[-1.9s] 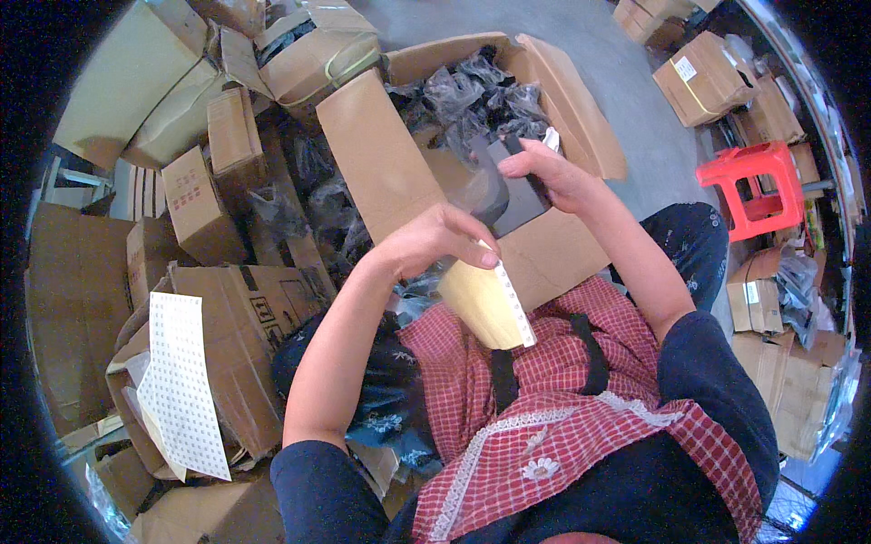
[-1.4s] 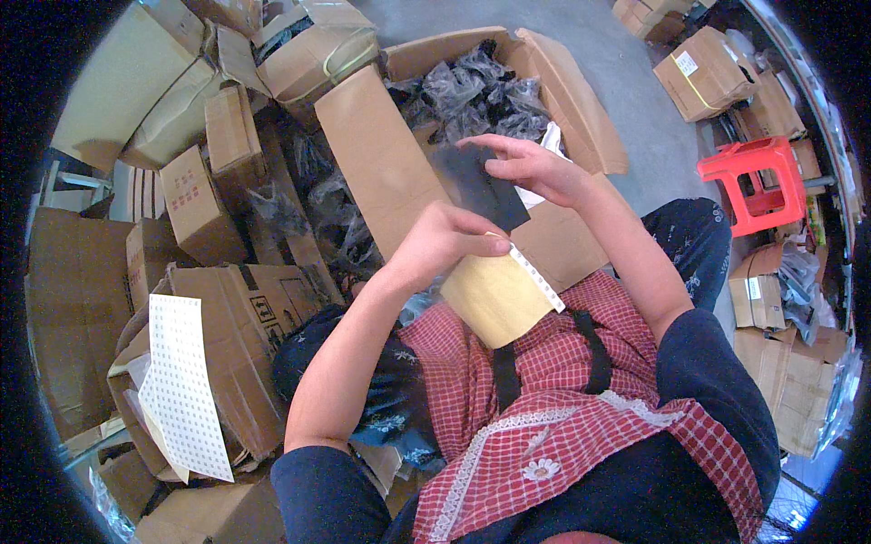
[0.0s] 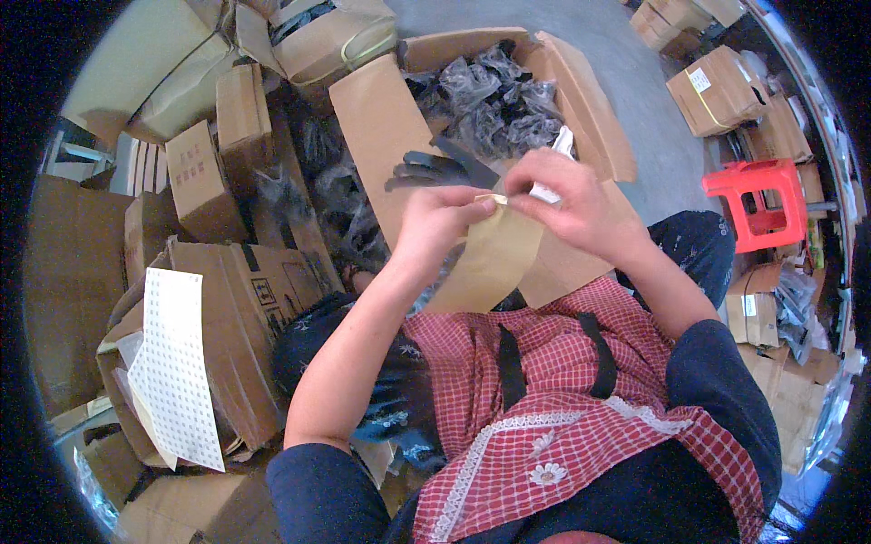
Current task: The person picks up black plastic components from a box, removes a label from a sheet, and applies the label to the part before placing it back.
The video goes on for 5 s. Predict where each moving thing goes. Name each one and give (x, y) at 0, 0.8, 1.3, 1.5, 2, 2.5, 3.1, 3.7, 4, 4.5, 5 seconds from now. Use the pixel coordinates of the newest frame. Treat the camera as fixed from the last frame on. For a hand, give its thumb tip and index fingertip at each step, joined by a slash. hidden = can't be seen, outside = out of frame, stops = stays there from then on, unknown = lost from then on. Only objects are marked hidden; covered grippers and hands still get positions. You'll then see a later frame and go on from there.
stack of black plastic parts: (446, 169) (458, 170) (451, 173) (474, 175) (447, 164) (455, 173) (520, 217) (646, 290) stops
yellow-backed label sheet: (490, 256) (502, 274) (502, 281) (514, 274) (504, 244) (506, 253) (538, 307) (626, 355) (628, 351) stops
left hand: (492, 204)/(493, 200) (501, 227)/(497, 219) (503, 234)/(500, 225) (510, 230)/(506, 221) (494, 204)/(491, 198) (501, 209)/(500, 205) (540, 272)/(539, 266) (641, 345)/(642, 340) (642, 340)/(643, 335) (642, 339)/(645, 335) (638, 336)/(638, 332)
right hand: (519, 201)/(514, 190) (502, 177)/(499, 159) (494, 197)/(481, 178) (507, 143)/(507, 119) (540, 217)/(545, 196) (539, 218)/(540, 201) (589, 249)/(588, 233) (674, 298)/(673, 284) (666, 290)/(668, 279) (661, 291)/(660, 275) (670, 299)/(666, 290)

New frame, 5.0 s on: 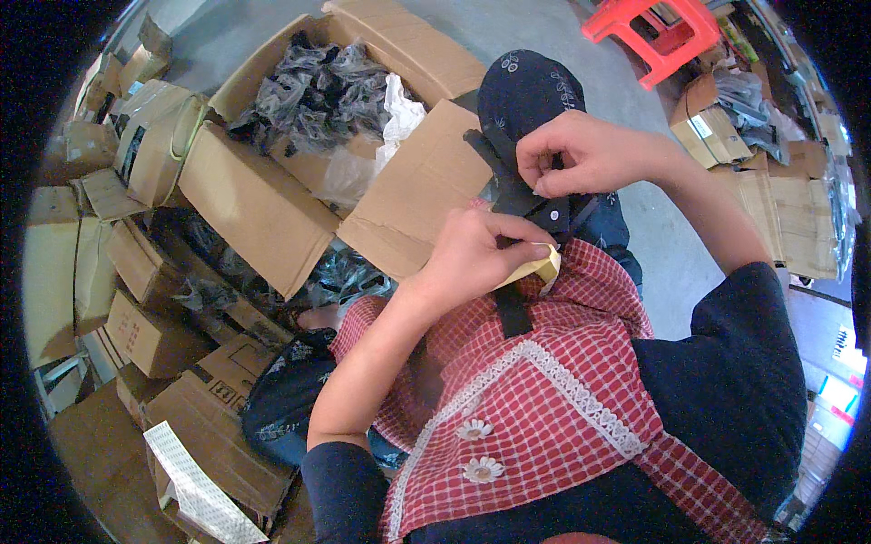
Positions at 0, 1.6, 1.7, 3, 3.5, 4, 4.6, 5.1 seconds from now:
stack of black plastic parts: (524, 197) (533, 212) (534, 211) (532, 210) (534, 206) (468, 153) (438, 176) (324, 163)
yellow-backed label sheet: (533, 269) (540, 273) (542, 275) (547, 290) (544, 286) (473, 241) (466, 258) (416, 220)
left hand: (538, 252)/(539, 245) (536, 258)/(541, 248) (535, 261)/(542, 250) (528, 265)/(551, 254) (533, 261)/(552, 252) (486, 207)/(490, 196) (462, 240)/(467, 230) (376, 200)/(375, 186)
right hand: (545, 194)/(542, 183) (512, 198)/(485, 170) (511, 204)/(485, 176) (541, 185)/(513, 167) (512, 162)/(498, 101) (536, 159)/(516, 119) (469, 143)/(438, 115) (431, 205)/(414, 184)

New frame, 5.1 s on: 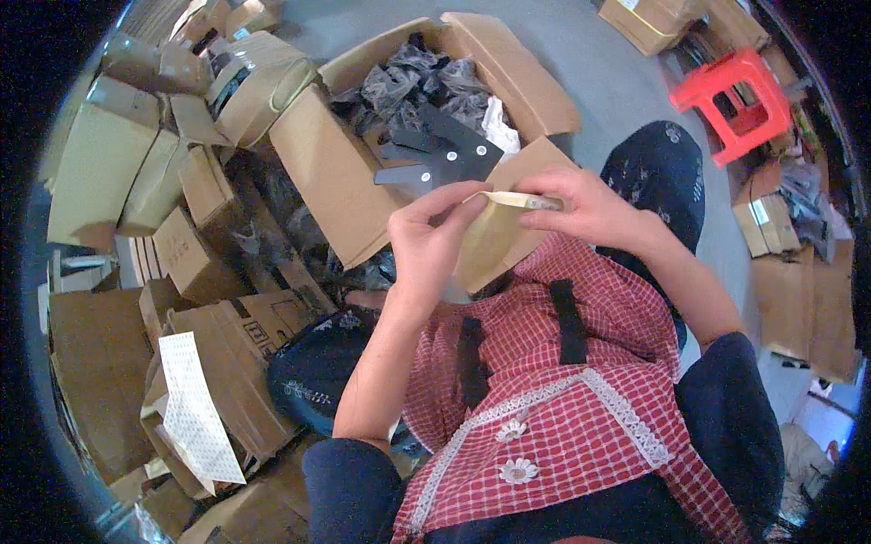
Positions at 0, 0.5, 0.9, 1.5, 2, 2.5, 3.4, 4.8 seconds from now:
stack of black plastic parts: (441, 152) (405, 158) (461, 181) (482, 179) (472, 179) (472, 196) (473, 208) (500, 56)
yellow-backed label sheet: (498, 234) (483, 74) (420, 134) stops
left hand: (480, 201)/(481, 189) (446, 195)/(448, 181) (494, 235)/(504, 226) (501, 245)/(502, 197) (479, 201)/(487, 198) (509, 239)/(509, 231) (460, 250)/(501, 272) (452, 216)/(451, 215)
right hand: (526, 221)/(513, 198) (503, 72)/(494, 74) (453, 190)/(438, 172) (465, 174)/(466, 163) (445, 181)/(446, 161) (446, 209)/(418, 177) (476, 188)/(436, 170) (482, 15)/(492, 12)

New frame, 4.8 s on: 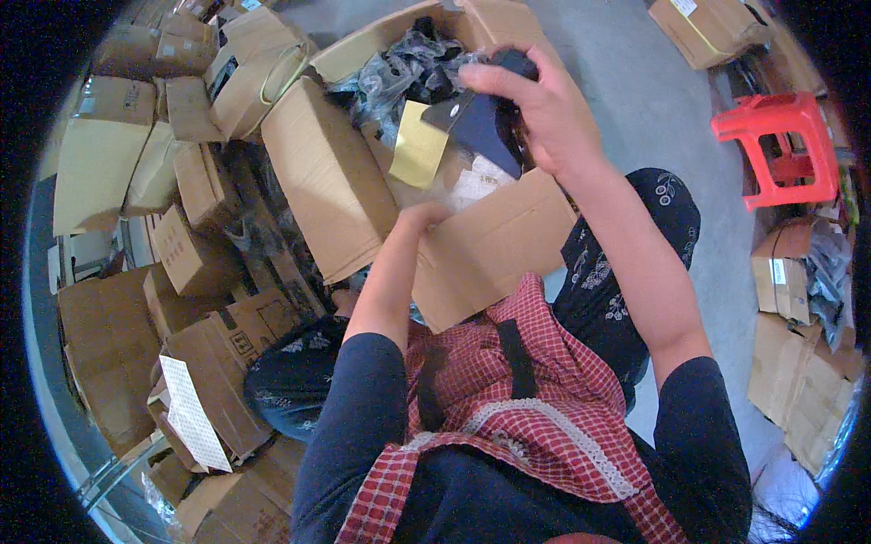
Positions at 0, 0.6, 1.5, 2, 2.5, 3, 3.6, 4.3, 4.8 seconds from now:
stack of black plastic parts: (487, 116) (496, 96) (494, 129) (466, 166) (443, 222) (457, 212) (441, 227) (470, 162) (565, 189)
clear plastic zip bag: (442, 190) (381, 213) (409, 270) (393, 261) (398, 247) (406, 239) (388, 225) (448, 231) (448, 231)
left hand: (443, 227)/(442, 224) (337, 208)/(350, 208) (333, 248)/(333, 245) (448, 263)/(433, 257) (405, 266)/(395, 253) (392, 270)/(385, 251) (396, 260)/(395, 237) (468, 284)/(471, 247) (521, 359)/(523, 357)
right hand: (468, 72)/(487, 53) (488, 38)/(496, 25) (454, 91)/(490, 55) (424, 160)/(445, 111) (422, 182)/(420, 168) (426, 194)/(429, 160) (416, 203)/(415, 181) (454, 122)/(462, 96) (570, 157)/(582, 131)

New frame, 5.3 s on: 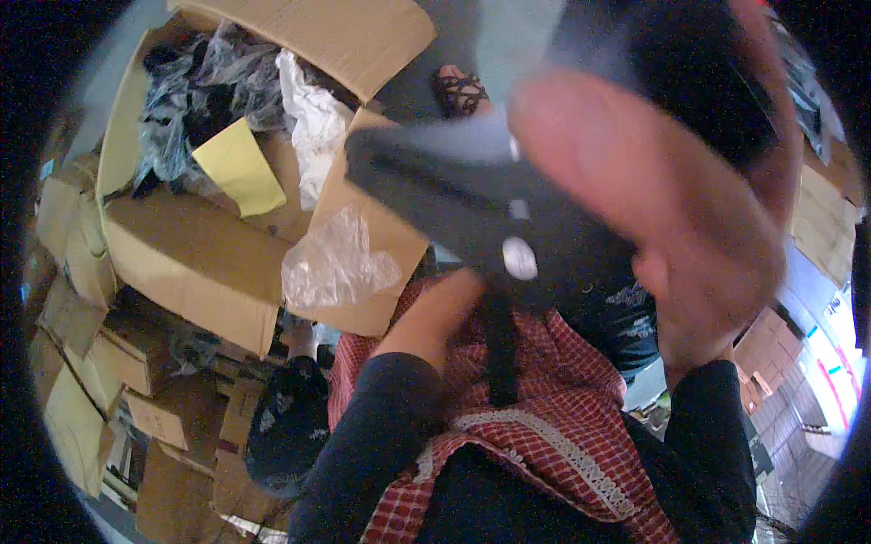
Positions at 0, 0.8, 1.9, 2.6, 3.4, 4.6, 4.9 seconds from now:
stack of black plastic parts: (544, 190) (413, 109) (323, 235) (312, 222) (281, 237) (242, 213) (264, 172)
clear plastic zip bag: (338, 261) (338, 261) (338, 261) (287, 267) (270, 361) (207, 441) (217, 357)
single black plastic part: (432, 289) (458, 249) hidden hidden hidden hidden hidden
left hand: (524, 252)/(517, 249) (453, 204)/(455, 200) (208, 277)/(230, 212) (279, 250)/(276, 234) (228, 297)/(210, 288) (191, 289)/(172, 281) (236, 225)/(223, 203)
right hand: (576, 134)/(602, 21) (347, 66)/outside (260, 254)/(257, 183) (230, 183)/(239, 164) (159, 179)/(175, 139) (208, 235)/(195, 176) (220, 157)/(211, 132)

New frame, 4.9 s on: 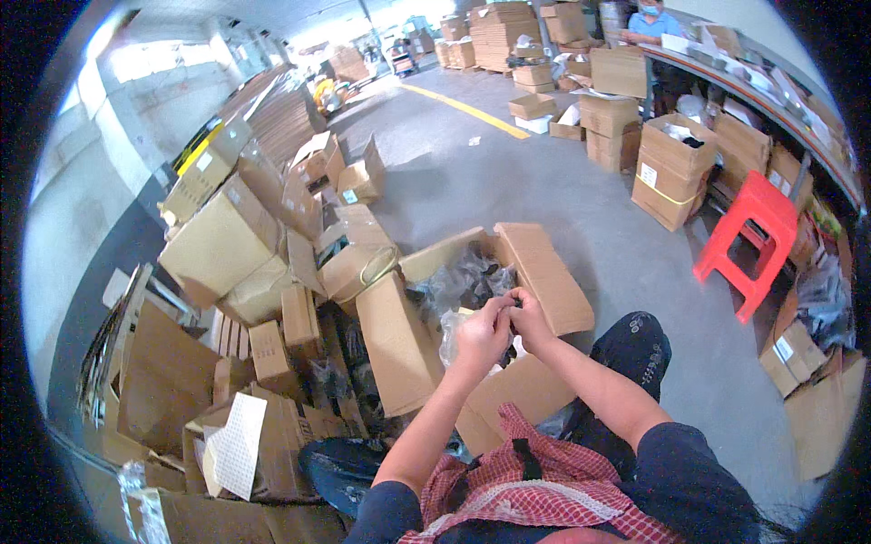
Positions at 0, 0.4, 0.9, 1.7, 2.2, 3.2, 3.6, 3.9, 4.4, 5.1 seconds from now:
stack of black plastic parts: (506, 326) (505, 311) (526, 311) (494, 314) (506, 452) (517, 459) (487, 432) (494, 416) hidden hidden
clear plastic zip bag: (457, 336) (485, 313) (518, 322) (477, 334) (489, 467) (502, 458) (482, 437) (479, 418) hidden hidden
left hand: (506, 315)/(508, 307) (536, 331)/(532, 306) (544, 261)/(545, 235) (427, 266)/(432, 231) (454, 474)/(477, 468) (449, 446)/(462, 449) (447, 441)/(459, 434) (455, 432)/(458, 410) (512, 456)/(512, 440) (512, 459)/(519, 419)
right hand: (500, 307)/(503, 298) (523, 284)/(525, 288) (542, 268)/(533, 266) (520, 351)/(481, 308) (554, 468)/(521, 466) (579, 451)/(579, 442) (538, 419)/(534, 410) (519, 394)/(514, 377) (601, 437)/(601, 436) (602, 433)/(605, 430)

